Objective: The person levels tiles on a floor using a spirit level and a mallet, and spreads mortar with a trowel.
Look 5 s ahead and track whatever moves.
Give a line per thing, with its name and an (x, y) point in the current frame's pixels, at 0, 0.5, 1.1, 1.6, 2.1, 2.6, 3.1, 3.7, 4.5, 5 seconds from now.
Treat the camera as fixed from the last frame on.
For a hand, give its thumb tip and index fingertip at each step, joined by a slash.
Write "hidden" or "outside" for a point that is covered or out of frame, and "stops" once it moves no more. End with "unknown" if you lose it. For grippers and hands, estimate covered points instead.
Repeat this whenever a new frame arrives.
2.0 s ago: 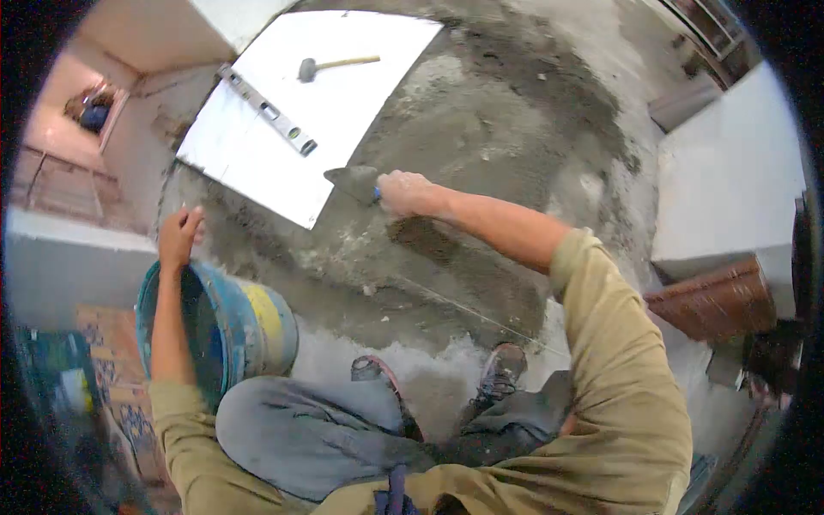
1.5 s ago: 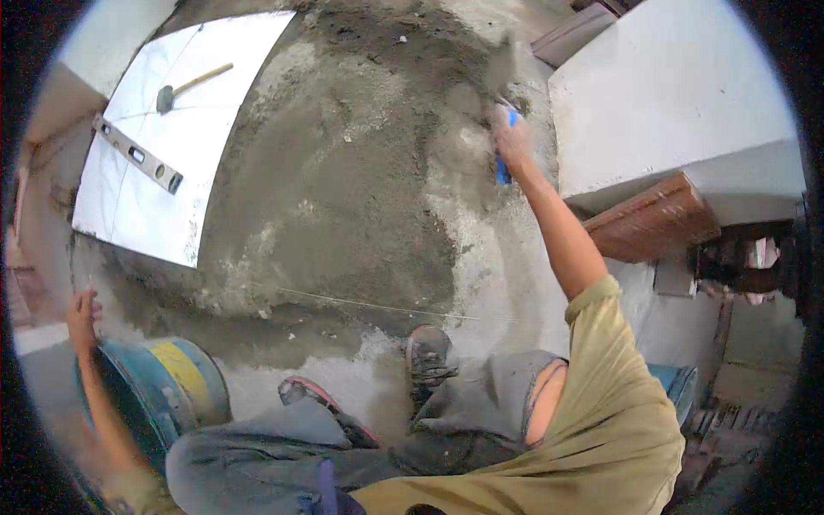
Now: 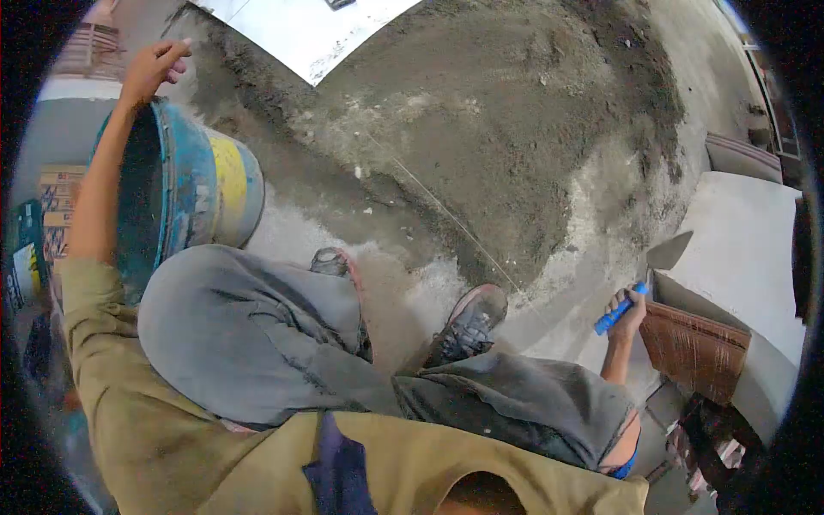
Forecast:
trowel with blue handle: (648, 273) (623, 223) (426, 133) (457, 142) (399, 91) (331, 60) (365, 85) (373, 67) (588, 282) (591, 237)
right hand: (629, 289)/(624, 291) (622, 235)/(618, 233) (431, 156)/(437, 157) (507, 144)/(497, 126) (442, 76)/(411, 65) (363, 53)/(357, 36) (397, 78)/(406, 65) (406, 68)/(414, 55) (623, 283)/(619, 275) (621, 258)/(630, 241)

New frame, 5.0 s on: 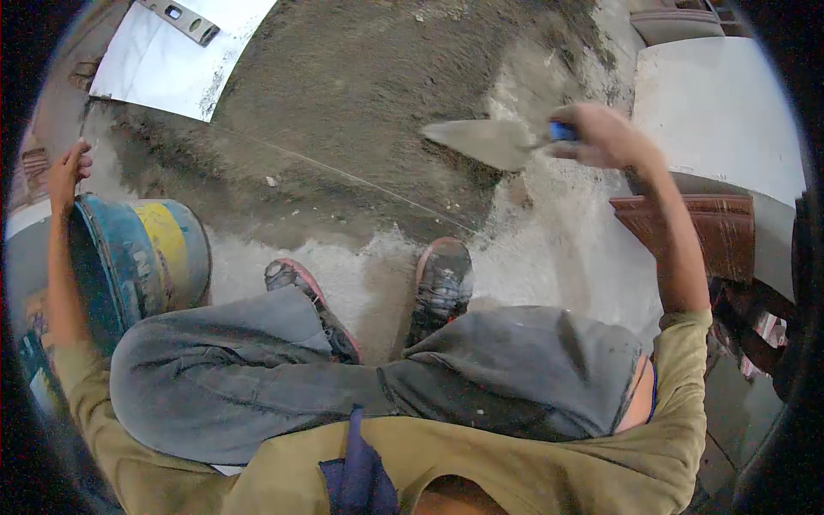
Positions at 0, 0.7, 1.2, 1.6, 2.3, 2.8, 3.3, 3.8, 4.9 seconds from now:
trowel with blue handle: (515, 144) (468, 149) (482, 210) (419, 157) (481, 162) (461, 141) (344, 102) (385, 73) (430, 17)
right hand: (559, 153)/(563, 133) (492, 170)/(501, 160) (500, 225)/(511, 222) (447, 163)/(450, 146) (523, 148)/(495, 134) (501, 129)/(469, 113) (380, 97)/(382, 84) (417, 79)/(419, 67) (451, 29)/(469, 26)

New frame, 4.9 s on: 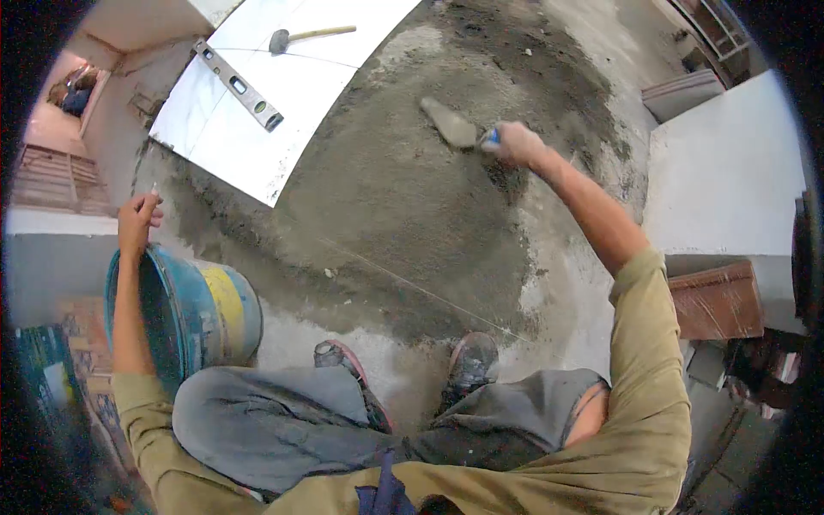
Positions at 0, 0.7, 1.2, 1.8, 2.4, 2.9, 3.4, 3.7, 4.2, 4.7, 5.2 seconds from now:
trowel with blue handle: (469, 135) (390, 219) (446, 207) (566, 127) (549, 192) (575, 210) (614, 225) (522, 107) (599, 147) (604, 152) (538, 89)
left hand: (153, 192)/(158, 201) (152, 189)/(158, 198) (156, 194)/(160, 203) (157, 197)/(160, 205) (174, 220)/(172, 222) (177, 219)/(174, 218) (161, 213)/(162, 214) (157, 247)/(140, 219) (159, 247)/(149, 223) (156, 254)/(147, 232) (154, 258)/(146, 238)
right hand: (487, 148)/(501, 143) (404, 238)/(415, 221) (458, 231)/(467, 218) (574, 132)/(582, 137) (567, 195)/(576, 194) (591, 242)/(603, 229) (611, 242)/(619, 244) (519, 119)/(529, 136) (600, 159)/(602, 169) (608, 169)/(612, 176) (543, 103)/(544, 114)

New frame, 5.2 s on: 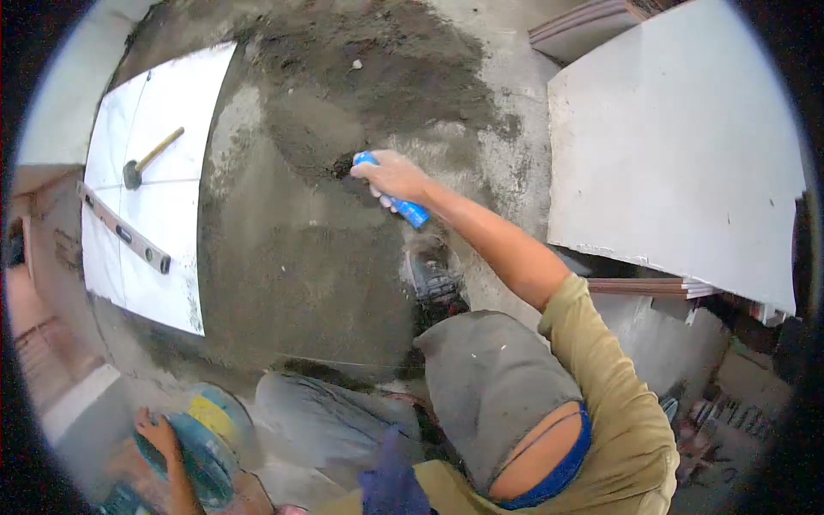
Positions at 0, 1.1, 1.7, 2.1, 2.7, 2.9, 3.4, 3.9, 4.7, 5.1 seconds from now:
trowel with blue handle: (353, 154) (489, 89) (517, 114) (427, 175) (356, 64) (355, 64) (298, 111) (241, 203) (228, 239) (223, 288)
left hand: (156, 419)/(142, 409) (156, 422)/(143, 412) (157, 420)/(144, 410) (153, 419)/(133, 423) (157, 413)/(146, 421) stops
right hand: (361, 173)/(371, 179) (485, 101)/(500, 104) (506, 139)/(517, 138) (439, 200)/(450, 180) (356, 66)/(367, 76) (353, 65)/(364, 77) (301, 115)/(316, 120) (246, 200)/(265, 185) (236, 251)/(250, 232) (231, 290)/(239, 269)

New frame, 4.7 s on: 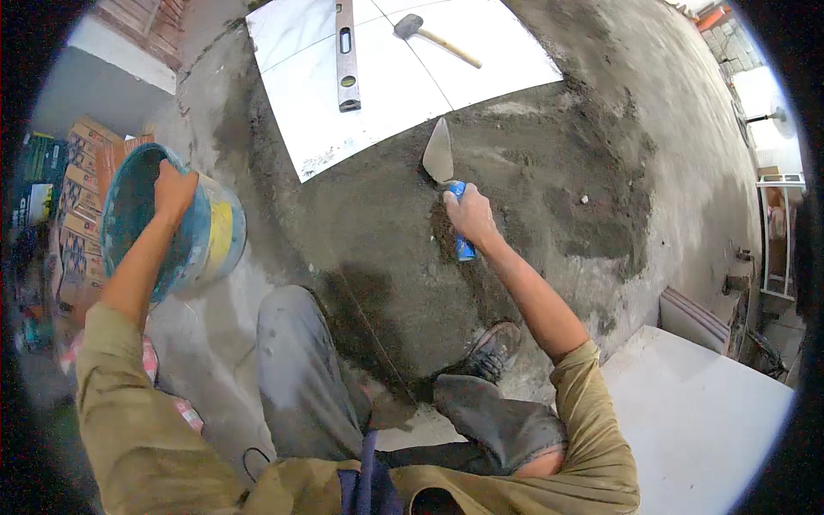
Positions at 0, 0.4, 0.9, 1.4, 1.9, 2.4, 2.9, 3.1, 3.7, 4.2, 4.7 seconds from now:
trowel with blue handle: (447, 180) (402, 197) (347, 208) (380, 196) (461, 147) (503, 147) (508, 183) (570, 197) (477, 255) (426, 233) (471, 176)
right hand: (445, 195)/(463, 198) (411, 210)/(429, 206) (363, 218)/(371, 218) (393, 206)/(397, 212) (467, 155)/(467, 169) (505, 162)/(509, 161) (520, 207)/(520, 200) (568, 212)/(568, 212) (495, 268)/(497, 258) (444, 246)/(448, 240) (480, 196)/(485, 192)

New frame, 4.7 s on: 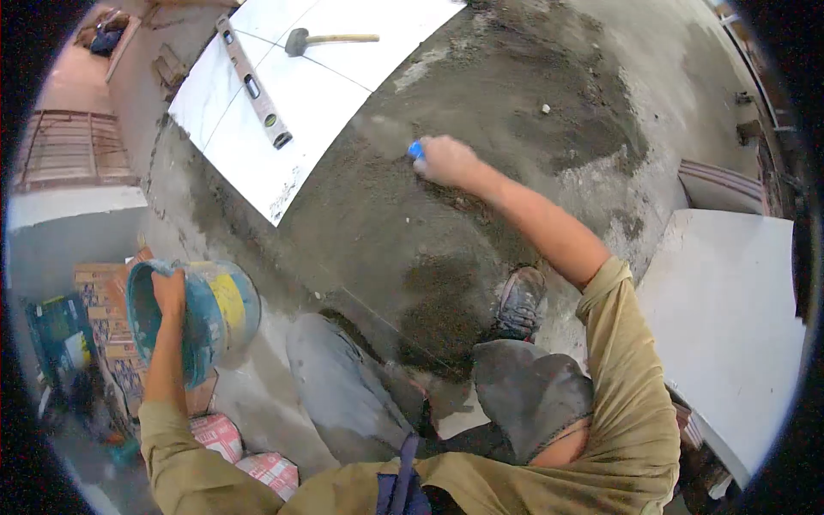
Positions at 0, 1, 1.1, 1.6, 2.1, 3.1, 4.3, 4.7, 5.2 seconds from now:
trowel with blue handle: (406, 147) (504, 266) (489, 289) (516, 180) (488, 289) (504, 236) (549, 122) (552, 186) (610, 147)
right hand: (423, 161)/(429, 155) (524, 271)/(541, 265) (513, 293)/(526, 280) (524, 191)/(535, 192) (505, 301)/(516, 287) (518, 267)/(519, 253) (555, 149)/(561, 150) (570, 206)/(573, 201) (616, 163)/(620, 164)

